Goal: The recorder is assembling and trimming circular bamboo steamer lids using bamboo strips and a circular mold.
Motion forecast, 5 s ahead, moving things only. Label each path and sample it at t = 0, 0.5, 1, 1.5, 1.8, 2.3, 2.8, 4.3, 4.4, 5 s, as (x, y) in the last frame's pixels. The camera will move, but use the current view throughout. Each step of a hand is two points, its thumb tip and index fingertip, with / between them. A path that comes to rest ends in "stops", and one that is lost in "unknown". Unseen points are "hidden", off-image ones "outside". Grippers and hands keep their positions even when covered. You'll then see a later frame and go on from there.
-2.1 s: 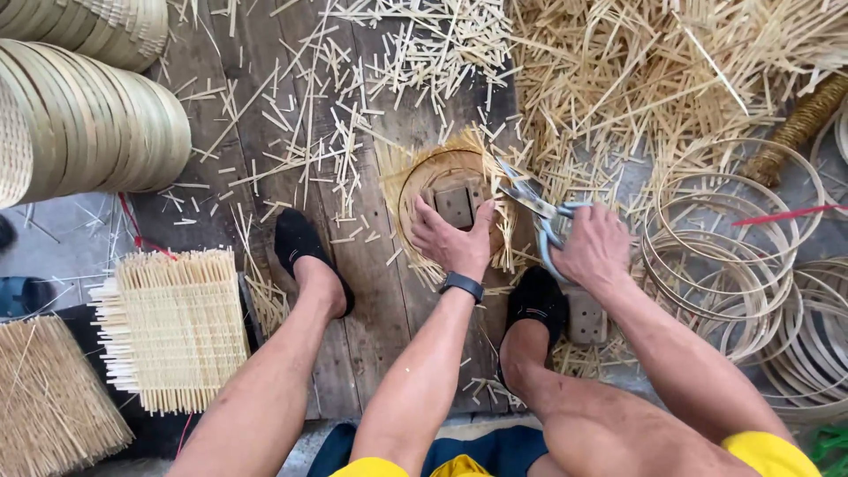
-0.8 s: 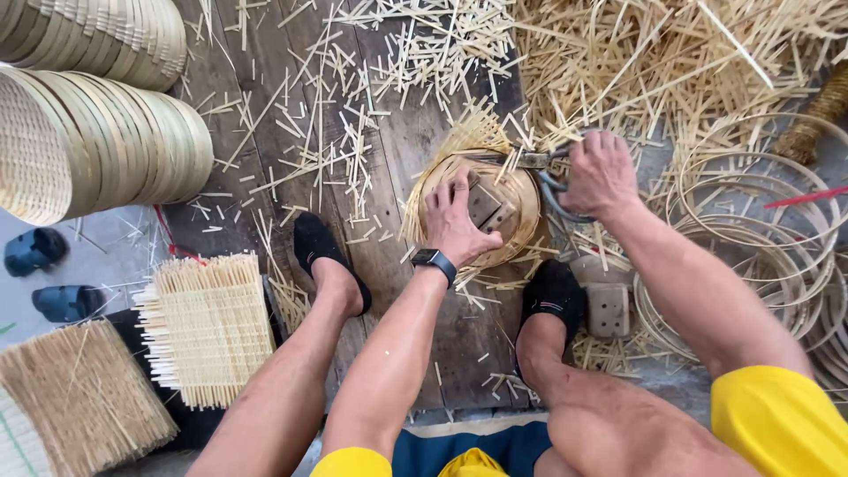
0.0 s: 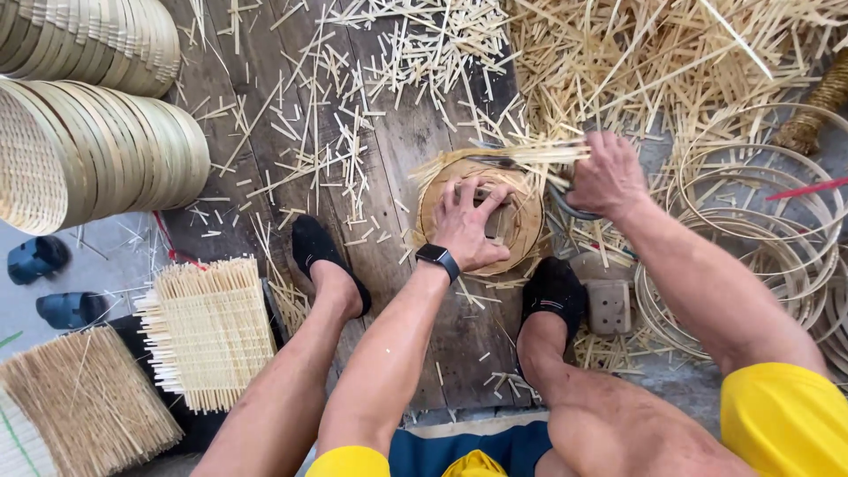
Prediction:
large metal scissors: (546, 167) (559, 167) (559, 160) (554, 163) (552, 164) (564, 153) (567, 140) (642, 110) stops
round wooden mold with block handle: (480, 215) (477, 215) (472, 209) (473, 211) (474, 212) (473, 211) (482, 215) (504, 231) (504, 231) (496, 229)
round woven bamboo lid: (480, 216) (477, 217) (472, 211) (473, 213) (474, 213) (473, 213) (482, 216) (504, 230) (504, 230) (495, 230)
thin bamboo hoop: (480, 216) (476, 217) (471, 211) (470, 213) (472, 214) (470, 213) (479, 216) hidden (636, 145) (636, 145)
left hand: (499, 254)/(508, 190) (476, 241)/(483, 171) (490, 253)/(504, 191) (498, 243)/(483, 184) (484, 247)/(470, 176) (480, 251)/(492, 189) (471, 257)/(509, 209) (502, 168)/(495, 165) (503, 169)/(495, 165) (440, 218)/(436, 216)
right hand: (576, 182)/(599, 166) (581, 168)/(596, 155) (592, 177)/(608, 171) (586, 179)/(598, 163) (580, 174)/(602, 163) (586, 180)/(610, 169) (576, 164)/(604, 149) (551, 199)/(555, 201) (551, 199)/(556, 201) (551, 221)/(556, 222)

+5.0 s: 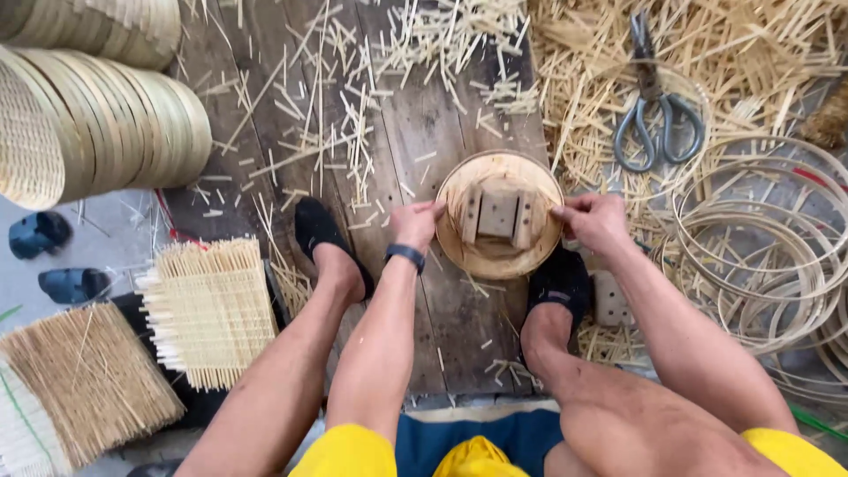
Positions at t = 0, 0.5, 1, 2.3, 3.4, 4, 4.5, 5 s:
round wooden mold with block handle: (498, 215) (490, 192) (507, 191) (538, 226) (452, 190) hidden hidden hidden
round woven bamboo lid: (498, 216) (489, 195) (486, 184) outside stops
woven bamboo mat: (215, 311) (215, 311) (215, 311) (215, 311) (230, 324) (425, 180) (435, 174) (441, 168)
left hand: (441, 202)/(436, 201) (461, 234)/(466, 229) (460, 231)/(450, 208) (450, 198)/(458, 214) (248, 291)/(245, 290) (475, 251)/(484, 219) (389, 196)/(380, 184) (390, 195)/(358, 183)
right hand: (556, 207)/(561, 208) (541, 217)/(538, 221) (516, 209)/(549, 173) (557, 244)/(547, 205) (510, 197)/(508, 181) (512, 170)/(518, 162) (519, 172)/(522, 159) (633, 196)/(650, 175)

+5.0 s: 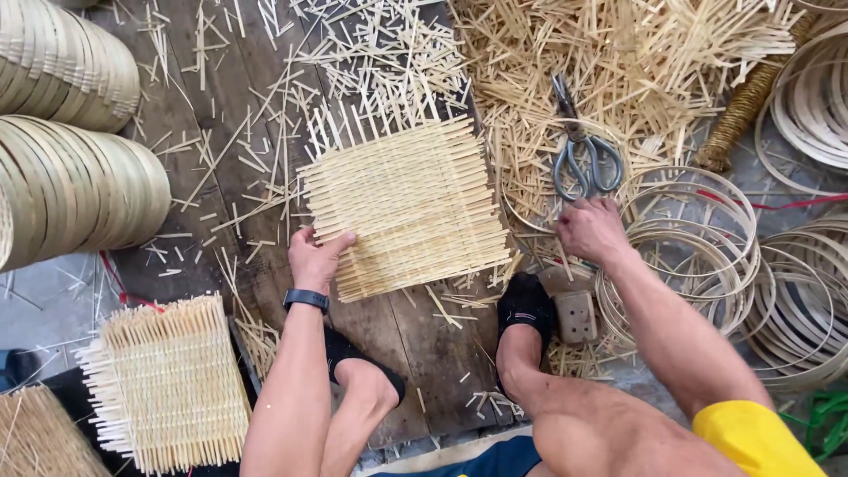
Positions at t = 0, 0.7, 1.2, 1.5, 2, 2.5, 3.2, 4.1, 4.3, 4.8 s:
woven bamboo mat: (403, 205) (420, 199) stops
thin bamboo hoop: (562, 179) (615, 142) (540, 304) (545, 327) (501, 288) (462, 203) (413, 179) (417, 201) stops
left hand: (351, 235)/(318, 226) (353, 213)/(317, 192) (468, 204)/(484, 209) (432, 195)/(463, 232) (397, 173)/(423, 213) (330, 138)/(344, 171) (327, 175)/(343, 189) (366, 214)/(357, 208) (369, 216)/(361, 212) (372, 216)/(366, 215)
right hand: (557, 231)/(567, 215) (686, 127)/(683, 129) (486, 224)/(485, 201) (464, 234)/(477, 219) (468, 194)/(469, 181) (526, 81)/(513, 119) (505, 134)/(497, 136) (483, 179)/(487, 175) stops

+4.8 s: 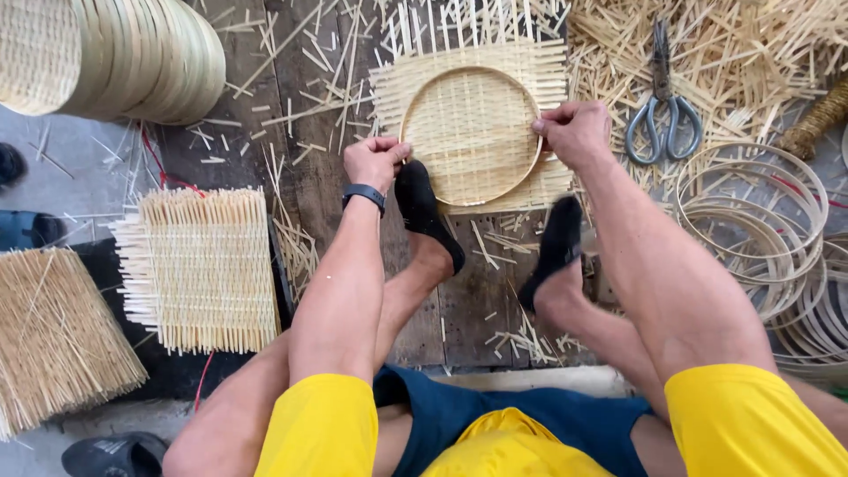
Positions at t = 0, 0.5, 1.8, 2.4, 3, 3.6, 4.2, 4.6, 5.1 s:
large metal scissors: (661, 94) (661, 94) (661, 94) (661, 94) (661, 94) (630, 101) (610, 158) (580, 122) (567, 136)
round wooden mold with block handle: hidden hidden hidden hidden (464, 126) (468, 158) (476, 155) (468, 135) (478, 143)
woven bamboo mat: (470, 129) (470, 129) (471, 144) (470, 147) (467, 136) (474, 154) (484, 146) (475, 128) (489, 137)
thin bamboo hoop: (470, 136) (466, 135) (472, 153) (470, 154) (468, 157) (466, 160) (476, 155) (468, 135) (478, 143)
left hand: (407, 146)/(400, 143) (422, 113)/(408, 104) (461, 81)/(452, 99) (432, 80)/(424, 118) (466, 180)/(477, 164) (484, 199)/(465, 105) (481, 175)/(499, 119) (506, 143)/(476, 107) (497, 166)/(493, 129)
right hand: (537, 125)/(544, 121) (481, 161)/(490, 112) (498, 68)/(509, 85) (504, 69)/(507, 113) (677, 143)/(694, 163) (616, 152)/(654, 131) (587, 172)/(600, 178) (582, 160)/(609, 153) (588, 151)/(603, 143)

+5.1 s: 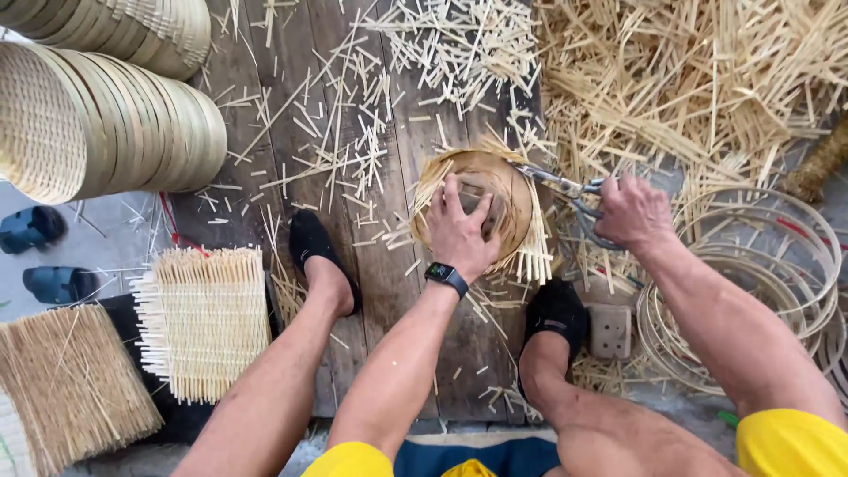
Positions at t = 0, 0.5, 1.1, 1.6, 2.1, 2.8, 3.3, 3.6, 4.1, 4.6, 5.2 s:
large metal scissors: (572, 189) (579, 181) (551, 193) (558, 184) (602, 191) (585, 203) (576, 207) (576, 199) (567, 193) (556, 186) (563, 188)
round wooden mold with block handle: (474, 208) (488, 213) (487, 223) (493, 220) (494, 222) (494, 221) (495, 222) (491, 221) (481, 222) (495, 226) (486, 225)
woven bamboo mat: (477, 209) (487, 217) (487, 223) (492, 221) (493, 222) (493, 222) (494, 223) (487, 223) (477, 223) (492, 226) (485, 225)
thin bamboo hoop: (474, 208) (487, 215) (486, 223) (492, 221) (492, 223) (492, 222) (493, 224) (488, 222) (479, 223) (492, 226) (484, 225)
left hand: (495, 230)/(488, 194) (489, 247)/(508, 214) (523, 234)/(499, 206) (512, 251)/(507, 243) (503, 258)/(489, 216) (499, 248)/(476, 195) (498, 249)/(477, 201) (486, 251)/(480, 202) (508, 234)/(437, 197) (508, 255)/(472, 186) (494, 260)/(490, 184)
right hand: (597, 203)/(614, 192) (599, 204)/(619, 191) (572, 214)/(600, 195) (587, 203)/(610, 184) (606, 222)/(645, 190) (592, 230)/(626, 212) (585, 225)/(623, 210) (600, 210)/(618, 204) (589, 217)/(605, 189) (574, 203)/(602, 183) (591, 188)/(609, 186)

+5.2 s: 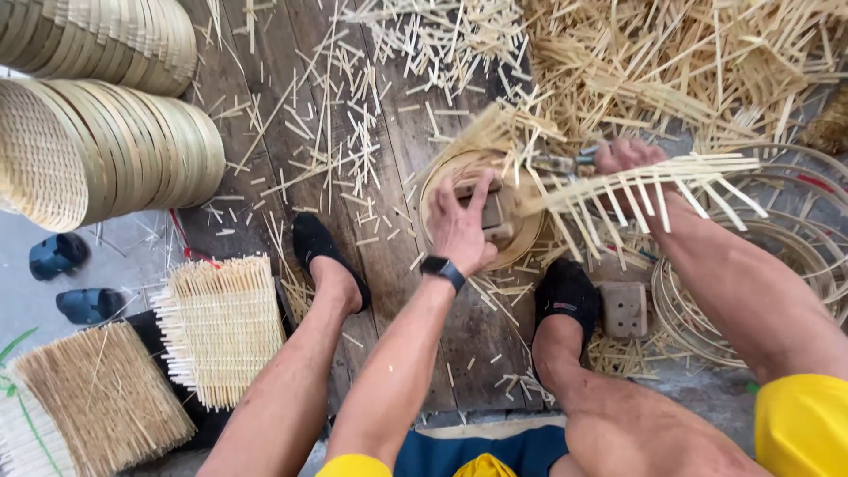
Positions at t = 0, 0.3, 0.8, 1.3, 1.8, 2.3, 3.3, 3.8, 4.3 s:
large metal scissors: (567, 164) (554, 158) (566, 155) (584, 124) (608, 122) (600, 142) stops
round wooden mold with block handle: (484, 209) (487, 209) (489, 210) (490, 217) (497, 232) (497, 232) (492, 203) (491, 203) (508, 235)
woven bamboo mat: (484, 209) (487, 210) (489, 212) (490, 217) (497, 232) (497, 232) (494, 207) (486, 202) (492, 210)
thin bamboo hoop: (484, 209) (487, 210) (489, 212) (489, 218) (489, 230) (501, 233) hidden hidden hidden
left hand: (496, 244)/(485, 166) (509, 241)/(498, 169) (484, 250)/(513, 190) (475, 252)/(518, 209) (463, 175)/(456, 169) (506, 177)/(497, 174) (459, 249)/(460, 243) (453, 245)/(455, 244) (466, 208)/(467, 191)
right hand: (596, 161)/(616, 158) (592, 148)/(606, 147) (602, 155)/(609, 147) (649, 111)/(656, 94) (607, 164)/(635, 156) (543, 211)/(551, 209) (543, 234)/(538, 235) (544, 220)/(547, 216) (507, 234)/(523, 206)

